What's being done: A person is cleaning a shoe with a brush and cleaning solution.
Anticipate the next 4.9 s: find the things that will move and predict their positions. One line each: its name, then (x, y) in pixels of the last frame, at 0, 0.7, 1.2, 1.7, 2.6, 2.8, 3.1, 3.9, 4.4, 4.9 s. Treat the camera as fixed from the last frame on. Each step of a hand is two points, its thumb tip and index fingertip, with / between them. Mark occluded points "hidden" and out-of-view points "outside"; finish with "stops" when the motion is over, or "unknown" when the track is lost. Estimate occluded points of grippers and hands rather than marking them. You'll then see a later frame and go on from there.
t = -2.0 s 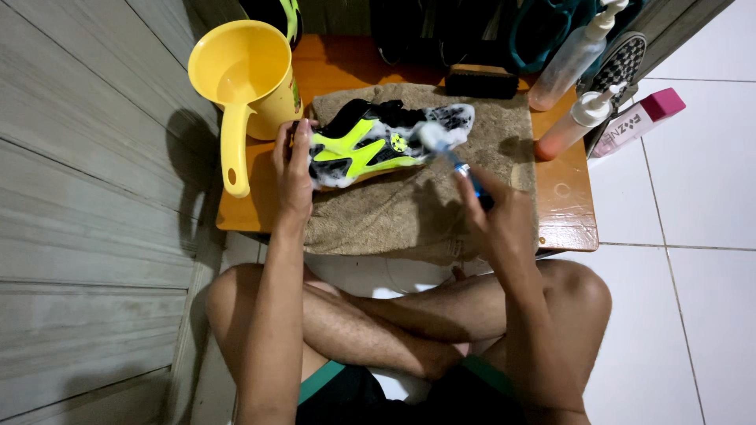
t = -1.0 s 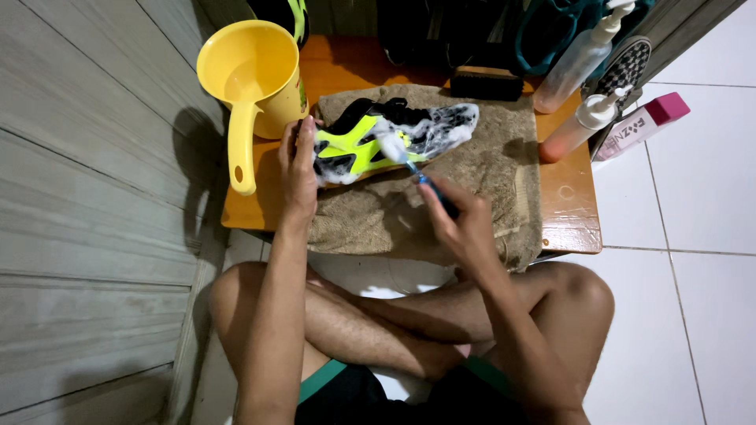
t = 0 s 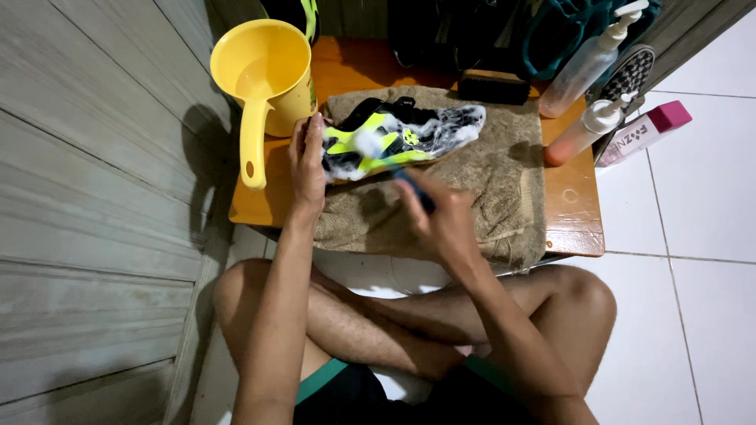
blue toothbrush: (397, 172) (390, 177) (382, 164) (360, 179) (416, 164) (415, 165) (424, 158) (442, 166) (456, 161) (487, 164)
right hand: (401, 182)/(401, 171) (401, 196)/(400, 182) (397, 185)/(394, 171) (373, 191)/(365, 178) (424, 184)/(419, 176) (419, 185)/(412, 176) (427, 176)/(419, 167) (452, 181)/(442, 174) (469, 170)/(453, 176) (503, 171)/(492, 202)

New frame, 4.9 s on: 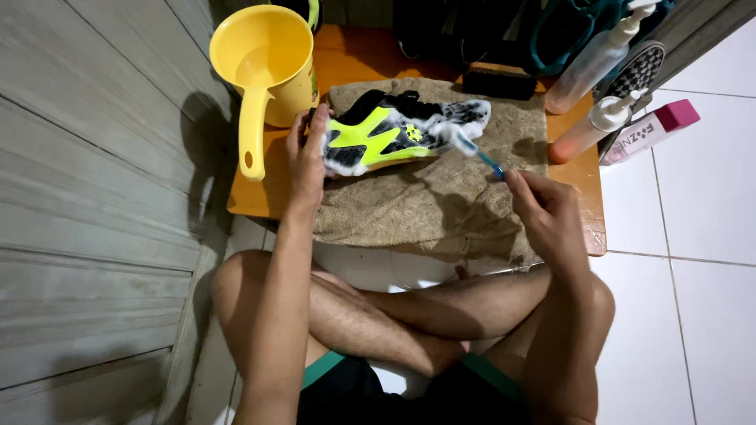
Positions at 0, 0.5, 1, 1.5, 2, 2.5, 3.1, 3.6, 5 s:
blue toothbrush: (488, 162) (457, 163) (432, 167) (439, 166) (442, 165) (477, 156) (481, 160) (486, 157) (492, 150)
right hand: (504, 169)/(492, 200) (472, 175)/(458, 173) (443, 183)/(433, 175) (450, 180)/(442, 171) (454, 177)/(450, 168) (478, 174)/(474, 171) (493, 171)/(486, 171) (498, 166)/(489, 166) (507, 160)/(496, 159)

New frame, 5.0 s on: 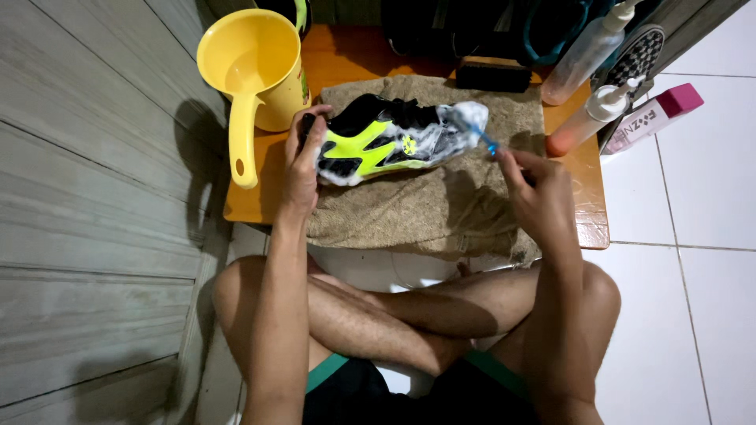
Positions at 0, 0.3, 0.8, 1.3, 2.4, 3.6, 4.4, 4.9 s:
black and neon yellow shoe: (396, 139) (394, 139) (392, 133) stops
blue toothbrush: (487, 142) (475, 158) (474, 156) (476, 153) (469, 151) (465, 151) (466, 157) (489, 143)
left hand: (324, 120)/(331, 107) (327, 122)/(332, 105) (317, 119)/(327, 108) (316, 119)/(323, 108) (312, 114)/(321, 114) (310, 114)/(319, 112) stops
right hand: (503, 152)/(491, 151) (491, 165)/(479, 171) (492, 160)/(481, 167) (495, 162)/(482, 165) (491, 161)/(476, 166) (471, 171)/(460, 174) (486, 165)/(472, 173) (502, 157)/(488, 160)

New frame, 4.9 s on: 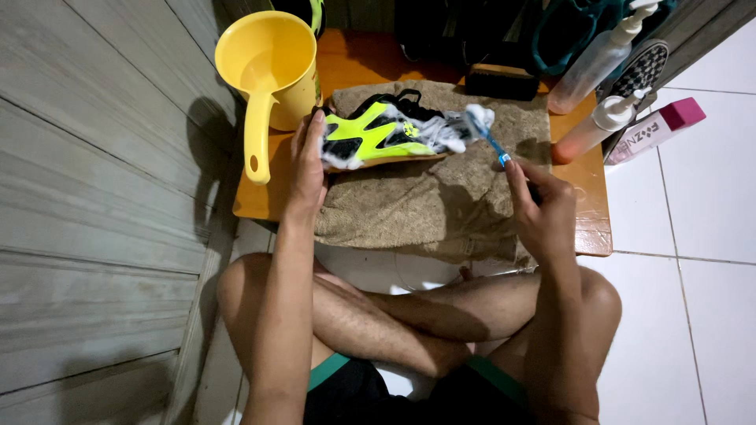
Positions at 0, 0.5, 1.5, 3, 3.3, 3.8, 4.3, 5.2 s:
blue toothbrush: (499, 150) (484, 157) (490, 153) (499, 155) (488, 163) (505, 148) (489, 158) (503, 158)
right hand: (511, 165)/(496, 167) (499, 166)/(487, 180) (501, 166)/(488, 172) (501, 172)/(488, 189) (509, 166)/(492, 183) (514, 165)/(501, 166) (507, 166)/(493, 175) (517, 173)/(508, 179)

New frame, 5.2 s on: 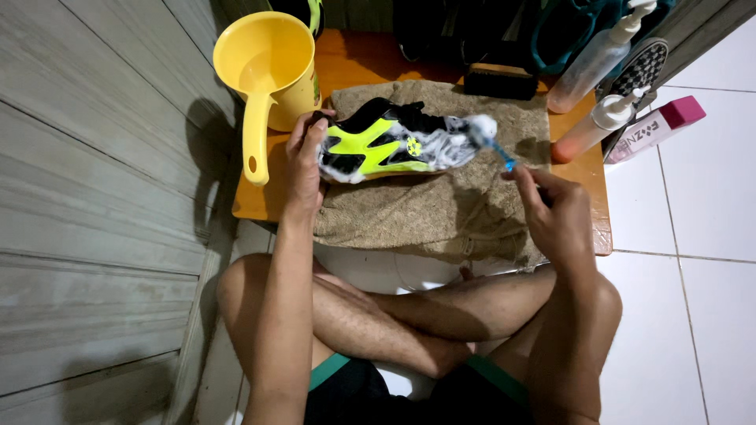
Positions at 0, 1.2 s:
blue toothbrush: (503, 156) (484, 163)
right hand: (518, 171)/(509, 177) (501, 172)/(494, 180)

